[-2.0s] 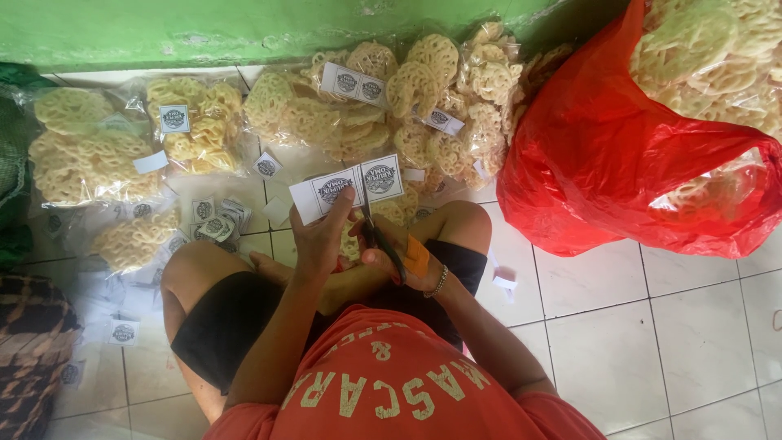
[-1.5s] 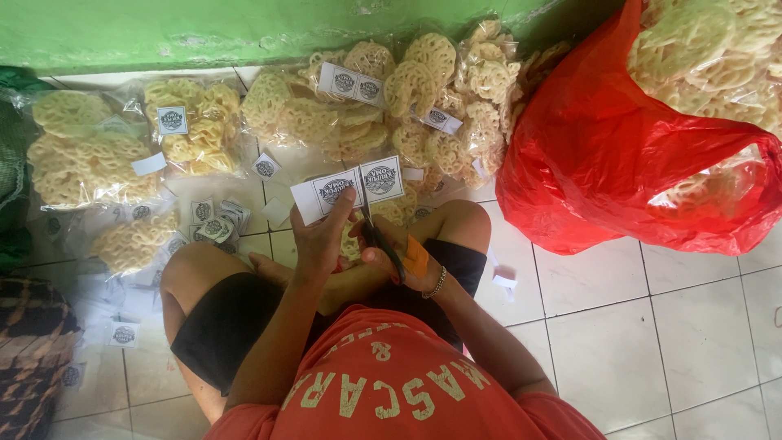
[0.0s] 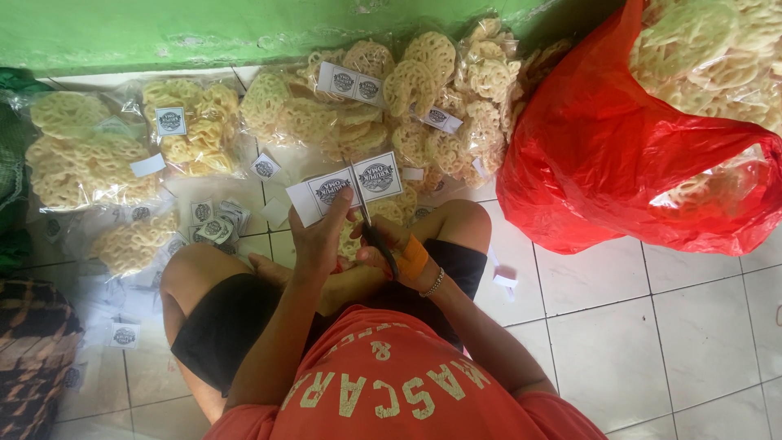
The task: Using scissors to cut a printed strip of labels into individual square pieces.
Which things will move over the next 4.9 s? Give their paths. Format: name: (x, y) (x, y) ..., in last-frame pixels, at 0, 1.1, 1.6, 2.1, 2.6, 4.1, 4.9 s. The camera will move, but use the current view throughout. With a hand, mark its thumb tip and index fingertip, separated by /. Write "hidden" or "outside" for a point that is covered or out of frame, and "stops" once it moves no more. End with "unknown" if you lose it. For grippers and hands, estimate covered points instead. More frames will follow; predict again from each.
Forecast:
black-handled scissors: (371, 227) (373, 225) (376, 223) (378, 221) (377, 221) (414, 196) (372, 225)
short printed label piece: (345, 187) (349, 191) (357, 197) (358, 198) (350, 199) (375, 217) (349, 182)
left hand: (349, 190)/(330, 189) (356, 197)/(337, 197) (374, 207)/(352, 195) (373, 204)/(356, 196) (370, 205)/(357, 195) (363, 226)/(364, 222) (336, 191)/(332, 188)
right hand: (356, 250)/(356, 234) (357, 249)/(358, 231) (362, 246)/(362, 233) (361, 241)/(366, 240) (360, 238)/(367, 234) (380, 225)/(392, 206) (362, 252)/(354, 231)

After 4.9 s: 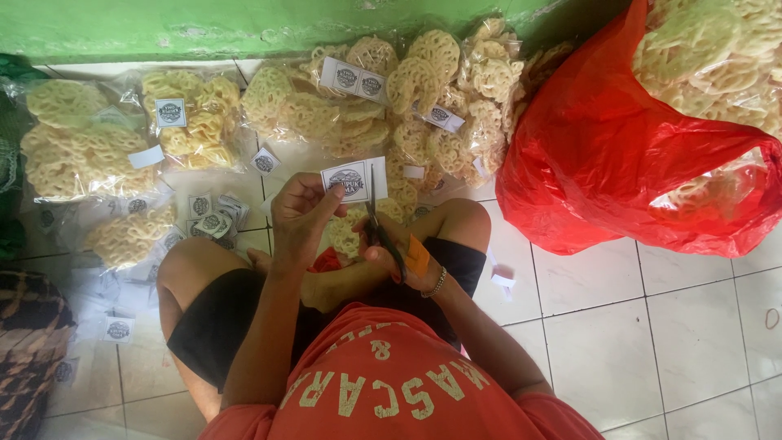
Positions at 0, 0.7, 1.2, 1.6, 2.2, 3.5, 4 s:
left hand: (338, 191)/(335, 187) (347, 195)/(340, 189) (345, 194)/(337, 184) (344, 194)/(334, 182) (347, 198)/(338, 187) (354, 203)/(345, 188) (352, 203)/(344, 189)

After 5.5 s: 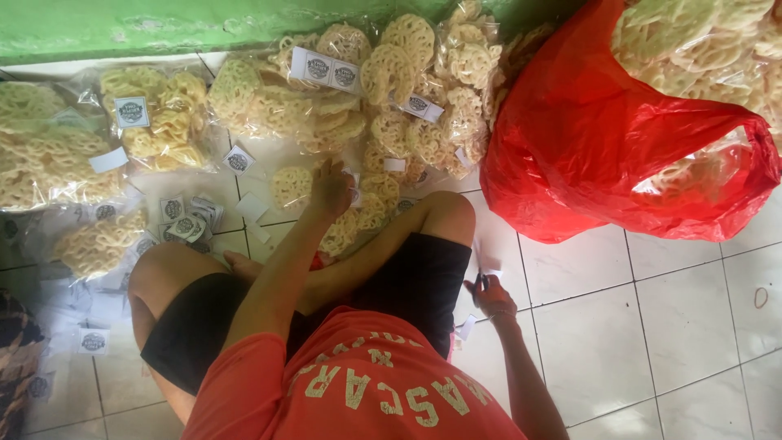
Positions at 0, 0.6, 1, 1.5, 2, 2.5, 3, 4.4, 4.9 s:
black-handled scissors: (480, 276) (468, 283) (472, 280) (470, 275) (469, 275) (470, 277) (470, 281) (480, 287) (489, 302)
short printed label piece: (352, 186) (320, 183) (256, 172) (258, 189) (256, 191) (248, 209) hidden hidden hidden
square printed label: (237, 160) (237, 160) (237, 160) (250, 174) (251, 181) (247, 206) (223, 197) stops
left hand: (350, 193)/(350, 186) (320, 184)/(309, 155) (253, 168)/(251, 165) (253, 189)/(253, 184) (251, 193)/(243, 178) (241, 203)/(242, 199) (168, 211)/(168, 203) (126, 257)/(124, 255) (101, 306)/(120, 311)
right hand: (468, 283)/(484, 282) (466, 294)/(475, 287) (465, 289)/(472, 285) (465, 288)/(471, 283) (464, 286)/(470, 282) (464, 284)/(469, 282) (462, 284)/(467, 280) (468, 293)/(486, 279) (468, 299)/(483, 282)

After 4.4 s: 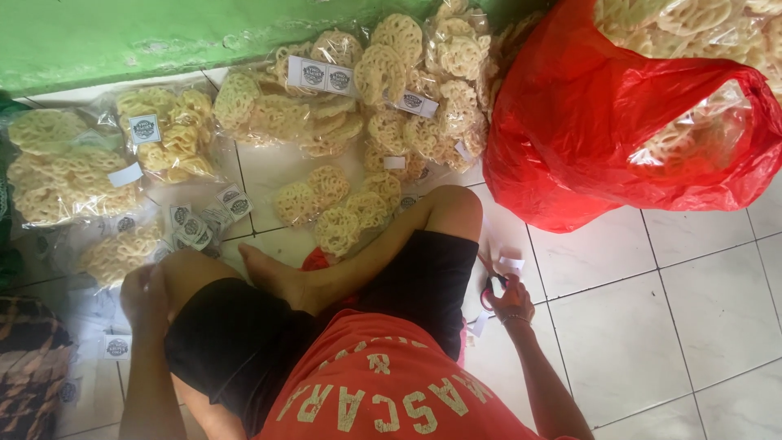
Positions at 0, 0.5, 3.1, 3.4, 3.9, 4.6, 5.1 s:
left hand: (157, 270)/(156, 269) (134, 314)/(153, 320) outside outside outside/(64, 305) (162, 260)/(161, 258) (162, 255)/(161, 258)
right hand: (488, 293)/(506, 278) (487, 299)/(501, 280) (246, 339)/(245, 334) (281, 343)/(282, 342) (326, 305)/(327, 304) (369, 190)/(366, 182) (416, 115)/(426, 95)

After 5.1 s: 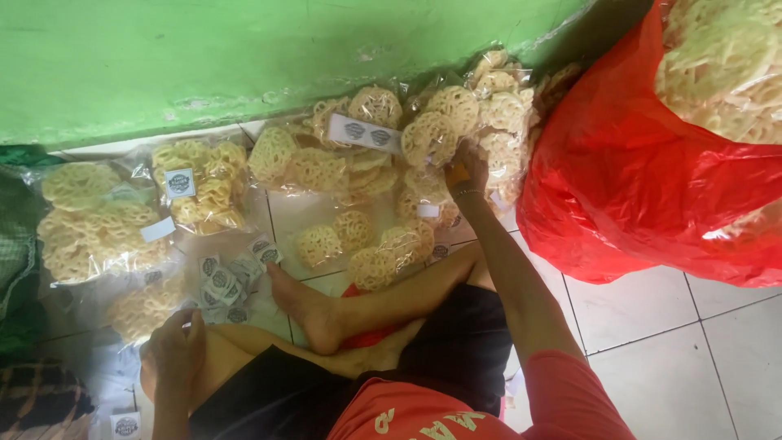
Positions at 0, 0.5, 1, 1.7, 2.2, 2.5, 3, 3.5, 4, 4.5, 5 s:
black-handled scissors: (541, 347) (541, 347) (541, 347) (541, 347) (541, 347) (541, 347) (541, 347) (540, 343) (555, 330) (483, 292) (483, 221)
long printed label strip: hidden hidden (316, 260) (273, 328) (280, 330) (276, 321) (256, 318) (252, 326) (246, 330) (270, 293) (295, 287)
long printed label strip: (391, 142) (382, 133) (317, 260) (274, 327) (282, 332) (278, 321) (258, 318) (255, 328) (248, 332) (268, 305) (372, 269)
small clear bag of crackers: (390, 254) (390, 254) (390, 254) (382, 259) (378, 210) (357, 139) stops
left hand: (195, 315)/(193, 316) (195, 319)/(194, 320) (302, 334)/(309, 317) (312, 309)/(325, 303) (331, 299)/(338, 310) (328, 306)/(333, 318) (297, 288)/(308, 296) (294, 294)/(301, 304) (290, 294)/(299, 300) (345, 279)/(320, 264) (365, 303)/(362, 290)
right hand: (451, 163)/(462, 144) (444, 158)/(448, 156) (386, 293)/(386, 291) (385, 249)/(398, 213) (397, 206)/(411, 181) (398, 228)/(413, 202) (549, 307)/(555, 287) (535, 350)/(552, 340) (554, 342)/(552, 335) (459, 326)/(462, 290) (448, 232)/(469, 223)

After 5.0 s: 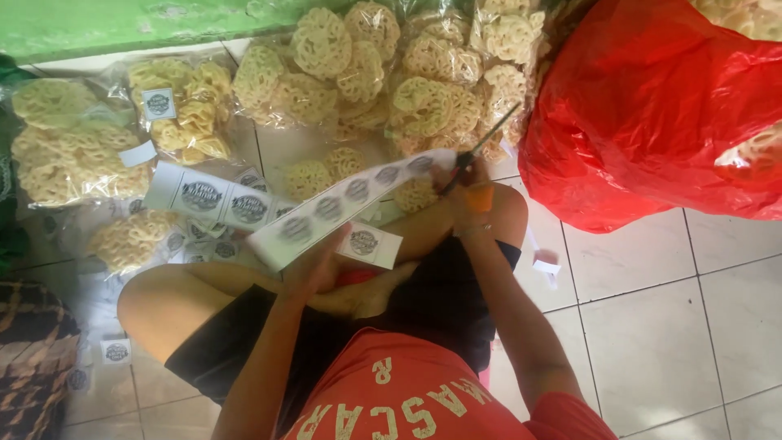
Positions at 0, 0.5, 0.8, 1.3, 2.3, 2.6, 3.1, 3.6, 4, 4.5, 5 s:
black-handled scissors: (470, 156) (491, 134) (500, 149) (386, 265) (374, 250) (370, 250) (368, 250) (370, 246) (377, 242) (381, 230) (387, 217)
long printed label strip: (269, 218) (265, 224) (247, 220) (230, 240) (248, 271) (251, 273) (255, 273) (255, 270) (249, 265) (238, 253) (237, 241)
long printed label strip: (348, 198) (414, 76) (421, 69) stops
left hand: (342, 237)/(340, 224) (328, 215)/(339, 234) (318, 192)/(325, 206) (297, 194)/(292, 167) (334, 223)/(304, 191) (336, 224)/(307, 191) (341, 225)/(311, 192) (340, 219)/(311, 187) (343, 218)/(312, 185) (342, 211)/(308, 175) (334, 202)/(303, 165)
right hand: (434, 170)/(457, 162) (473, 127)/(491, 131) (467, 146)/(489, 152) (376, 286)/(373, 268) (372, 282)/(370, 261) (370, 278)/(371, 261) (368, 270)/(370, 266) (373, 268)/(371, 247) (373, 265)/(376, 244) (368, 259)/(376, 246) (365, 253)/(375, 240)

